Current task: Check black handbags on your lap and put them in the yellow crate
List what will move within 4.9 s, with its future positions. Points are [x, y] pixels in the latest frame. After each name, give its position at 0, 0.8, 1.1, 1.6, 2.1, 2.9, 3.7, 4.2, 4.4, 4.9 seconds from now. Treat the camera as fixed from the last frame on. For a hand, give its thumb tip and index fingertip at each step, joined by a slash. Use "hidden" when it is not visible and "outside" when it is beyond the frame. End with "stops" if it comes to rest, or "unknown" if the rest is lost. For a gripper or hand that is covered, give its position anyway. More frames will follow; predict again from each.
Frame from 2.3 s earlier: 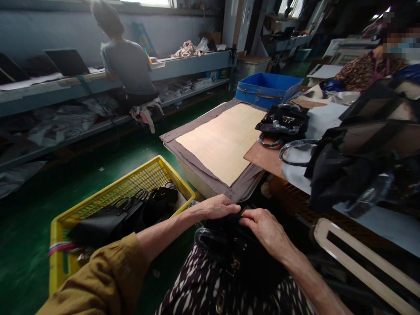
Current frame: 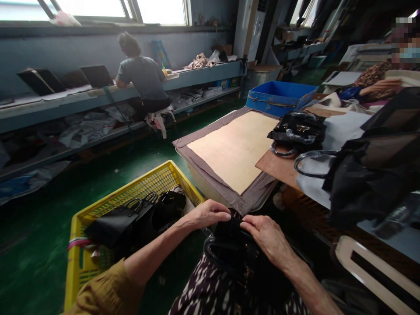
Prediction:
black handbag with wrapped handles: [243, 257] [244, 256] [243, 257] [243, 261] [243, 260] [253, 255] [237, 250] [236, 252] [236, 253] [244, 256]
left hand: [229, 219]/[231, 221] [231, 220]/[229, 229] [231, 219]/[230, 228] [228, 222]/[230, 225] [232, 224]/[235, 231] [227, 224]/[228, 232] [245, 229]/[238, 229] [238, 219]/[232, 223] [240, 220]/[238, 220] [238, 225]/[239, 227]
right hand: [244, 223]/[244, 233] [243, 221]/[245, 230] [242, 222]/[242, 229] [241, 224]/[240, 229] [242, 226]/[242, 233] [282, 237]/[275, 227] [271, 216]/[264, 221] [267, 219]/[269, 228] [265, 219]/[268, 228] [274, 225]/[270, 231]

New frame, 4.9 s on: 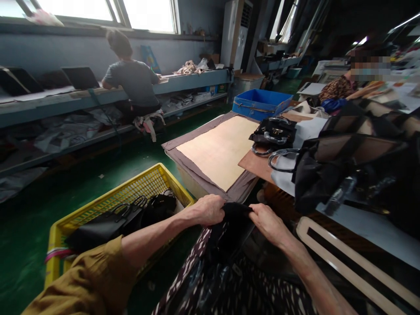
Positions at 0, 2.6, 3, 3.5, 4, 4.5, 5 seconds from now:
black handbag with wrapped handles: [224, 241] [226, 253] [226, 249] [227, 244] [227, 244] [230, 242] [229, 240]
left hand: [219, 214]/[220, 216] [193, 223]/[205, 219] [186, 222]/[201, 221] [207, 224]/[220, 205] [214, 219]/[211, 220] [208, 218]/[205, 218] [208, 215]/[206, 215]
right hand: [250, 212]/[247, 218] [248, 268]/[253, 239] [255, 256]/[250, 254] [245, 243]/[239, 236] [248, 238]/[242, 237] [250, 226]/[244, 226] [249, 223]/[245, 221]

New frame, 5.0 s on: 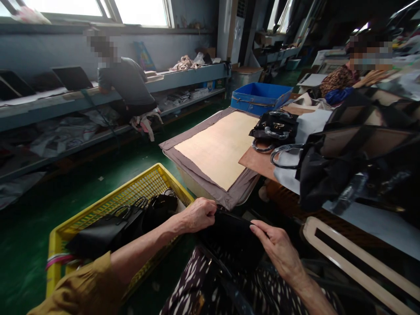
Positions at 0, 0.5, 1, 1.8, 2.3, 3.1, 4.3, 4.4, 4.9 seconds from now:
black handbag with wrapped handles: [231, 245] [230, 247] [229, 245] [224, 247] [223, 247] [232, 249] [240, 236] [237, 236] [218, 258]
left hand: [209, 218]/[206, 219] [213, 220]/[209, 221] [212, 218]/[213, 217] [217, 215]/[222, 215] [213, 221]/[220, 212] [213, 202]/[218, 199] [220, 218]/[224, 206] [213, 206]/[222, 199] [203, 226]/[216, 223]
right hand: [252, 226]/[248, 223] [243, 225]/[242, 223] [242, 223]/[246, 231] [228, 216]/[228, 221] [227, 215]/[224, 217] [227, 210]/[231, 215] [248, 198]/[252, 203] [247, 196]/[252, 202] [246, 235]/[243, 237]

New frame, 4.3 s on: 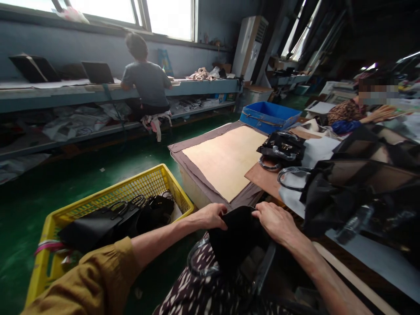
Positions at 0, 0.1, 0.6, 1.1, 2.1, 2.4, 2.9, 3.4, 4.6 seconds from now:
black handbag with wrapped handles: [243, 249] [240, 248] [220, 269] [219, 272] [221, 273] [220, 273] [218, 268] [217, 271] [218, 273]
left hand: [225, 228]/[228, 216] [219, 214]/[228, 210] [208, 233]/[220, 232] [232, 238]/[232, 232] [234, 238]/[236, 238] [231, 241]/[234, 237] [208, 239]/[213, 227] [216, 229]/[212, 235] [218, 235]/[219, 239]
right hand: [254, 212]/[258, 218] [254, 211]/[257, 217] [249, 249]/[245, 251] [249, 247]/[246, 251] [248, 240]/[246, 250] [248, 239]/[242, 242] [246, 241]/[243, 249] [245, 240]/[242, 249] [226, 235]/[227, 246]

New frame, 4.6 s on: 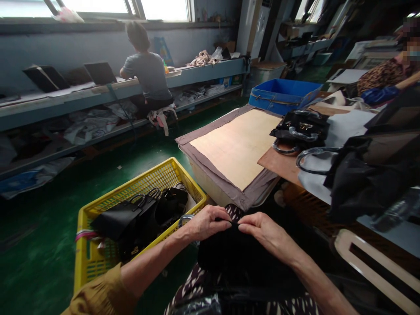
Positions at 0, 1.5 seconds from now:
left hand: [232, 225]/[234, 229] [215, 218]/[218, 221]

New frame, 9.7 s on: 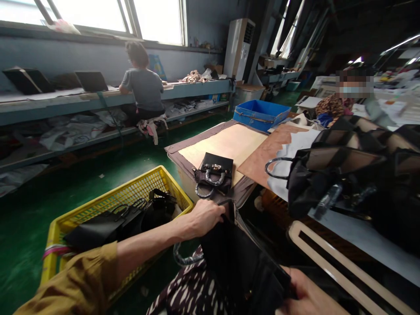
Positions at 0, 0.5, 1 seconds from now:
black handbag with wrapped handles: [243, 267] [252, 266] [236, 266]
left hand: [219, 223]/[218, 221] [234, 205]/[233, 196] [217, 219]/[233, 216]

